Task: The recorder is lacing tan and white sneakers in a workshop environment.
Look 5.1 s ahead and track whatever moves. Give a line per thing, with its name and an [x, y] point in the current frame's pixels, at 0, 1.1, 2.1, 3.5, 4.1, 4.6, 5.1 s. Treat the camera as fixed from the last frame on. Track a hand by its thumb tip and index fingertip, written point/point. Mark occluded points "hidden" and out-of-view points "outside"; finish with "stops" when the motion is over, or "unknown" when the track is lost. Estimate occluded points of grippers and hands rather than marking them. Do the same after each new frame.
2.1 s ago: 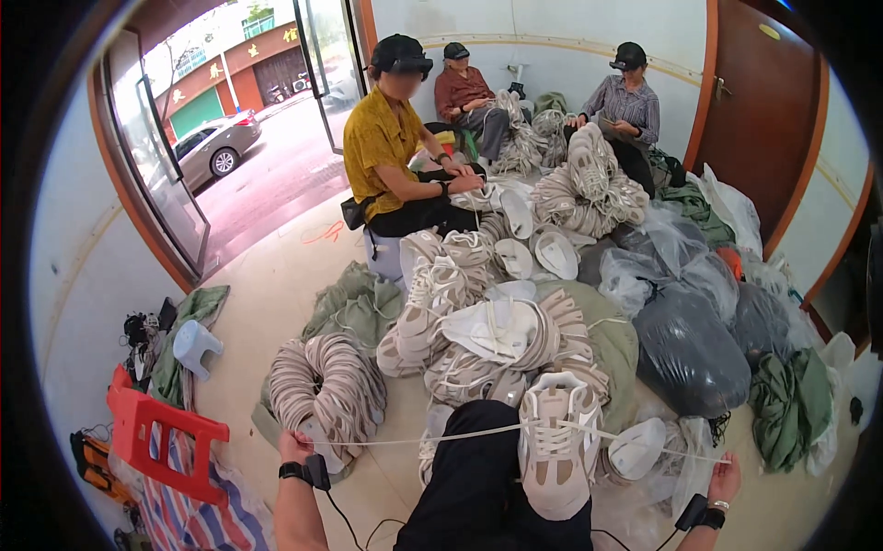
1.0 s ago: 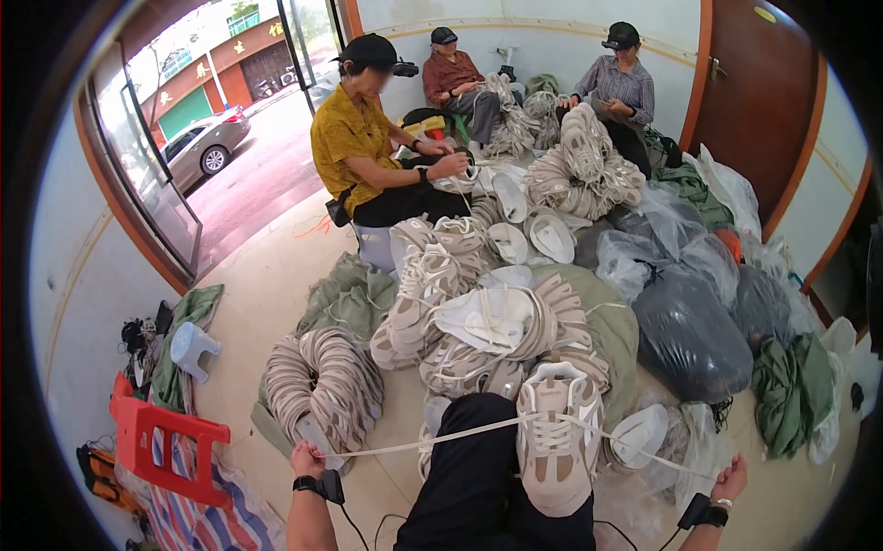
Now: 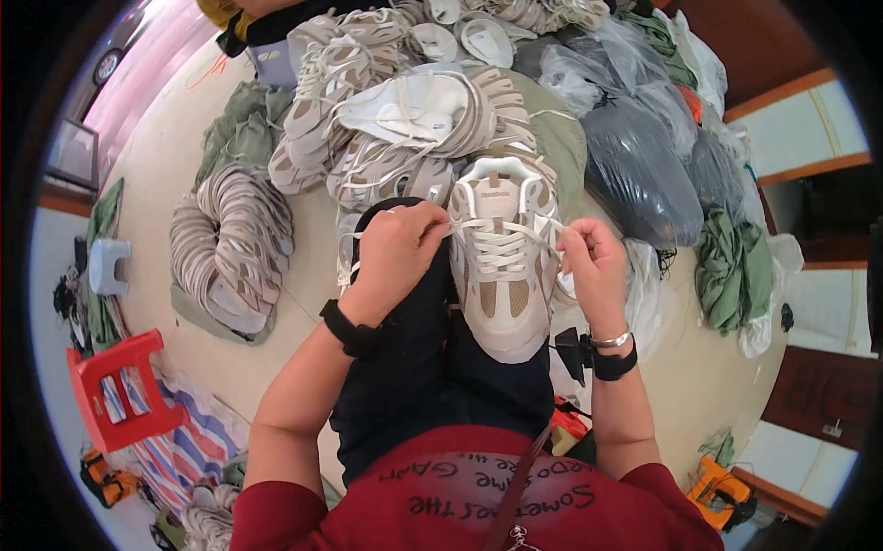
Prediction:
cream flat shoelace: [498, 247] [502, 251] [500, 264] [502, 255] [498, 252] [505, 249] [507, 247]
left hand: [438, 222]/[438, 215] [468, 231]/[469, 209] [459, 250]/[462, 219] [485, 159]/[489, 166] [517, 213]/[516, 210] [587, 141]/[596, 130] [455, 239]/[448, 226]
right hand: [560, 234]/[560, 238] [540, 228]/[540, 226] [537, 235]/[537, 218] [541, 237]/[539, 222] [543, 224]/[538, 212] [529, 196]/[506, 200] [657, 155]/[626, 141]

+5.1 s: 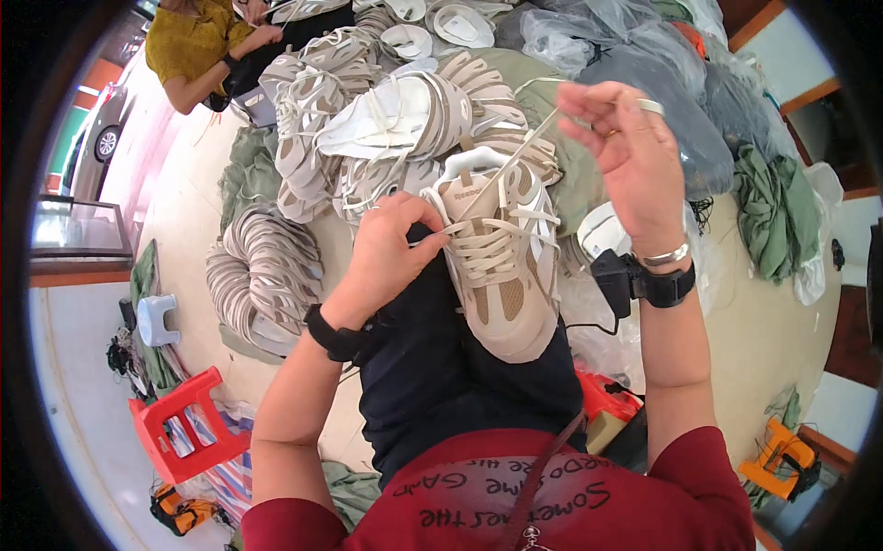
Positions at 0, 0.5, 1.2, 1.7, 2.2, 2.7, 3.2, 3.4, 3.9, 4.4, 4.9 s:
left hand: [442, 240]/[433, 229] [423, 233]/[424, 216] [484, 214]/[501, 197] [487, 214]/[487, 204] [253, 172]/[247, 177] [200, 213]/[199, 217] [238, 267]/[232, 257] [329, 246]/[324, 209] [565, 358]/[587, 335] [456, 201]/[460, 191] [484, 210]/[489, 199]
right hand: [629, 95]/[588, 90] [782, 137]/[762, 106] [607, 256]/[599, 245] [526, 200]/[506, 182] [520, 199]/[501, 186] [524, 209]/[520, 191] [572, 284]/[573, 277] [722, 299]/[720, 284] [834, 347]/[847, 326] [573, 215]/[553, 228] [521, 208]/[524, 233]

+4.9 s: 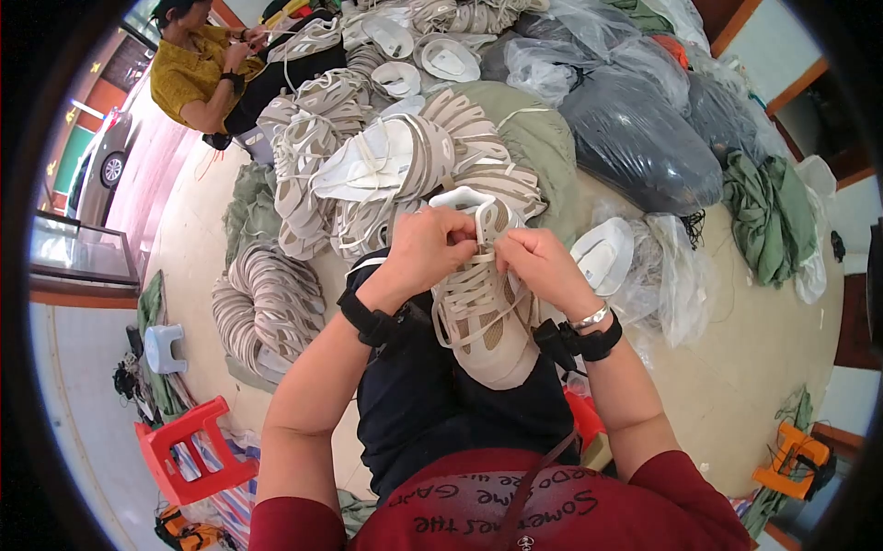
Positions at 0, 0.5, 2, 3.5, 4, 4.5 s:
tan and white sneaker upper: [483, 293] [484, 288] [477, 304] [463, 293] [463, 293] [473, 288]
cream flat shoelace: [470, 289] [471, 285] [470, 296] [456, 273] [454, 281] [462, 275]
left hand: [466, 246]/[471, 235] [466, 245]/[470, 235] [471, 249]/[471, 242] [398, 248]/[385, 244] [409, 256]/[419, 272] [421, 264]/[421, 249]
right hand: [499, 243]/[504, 266] [493, 236]/[505, 249] [496, 258]/[488, 249] [511, 249]/[486, 207] [518, 242]/[495, 213] [490, 272]/[480, 220]

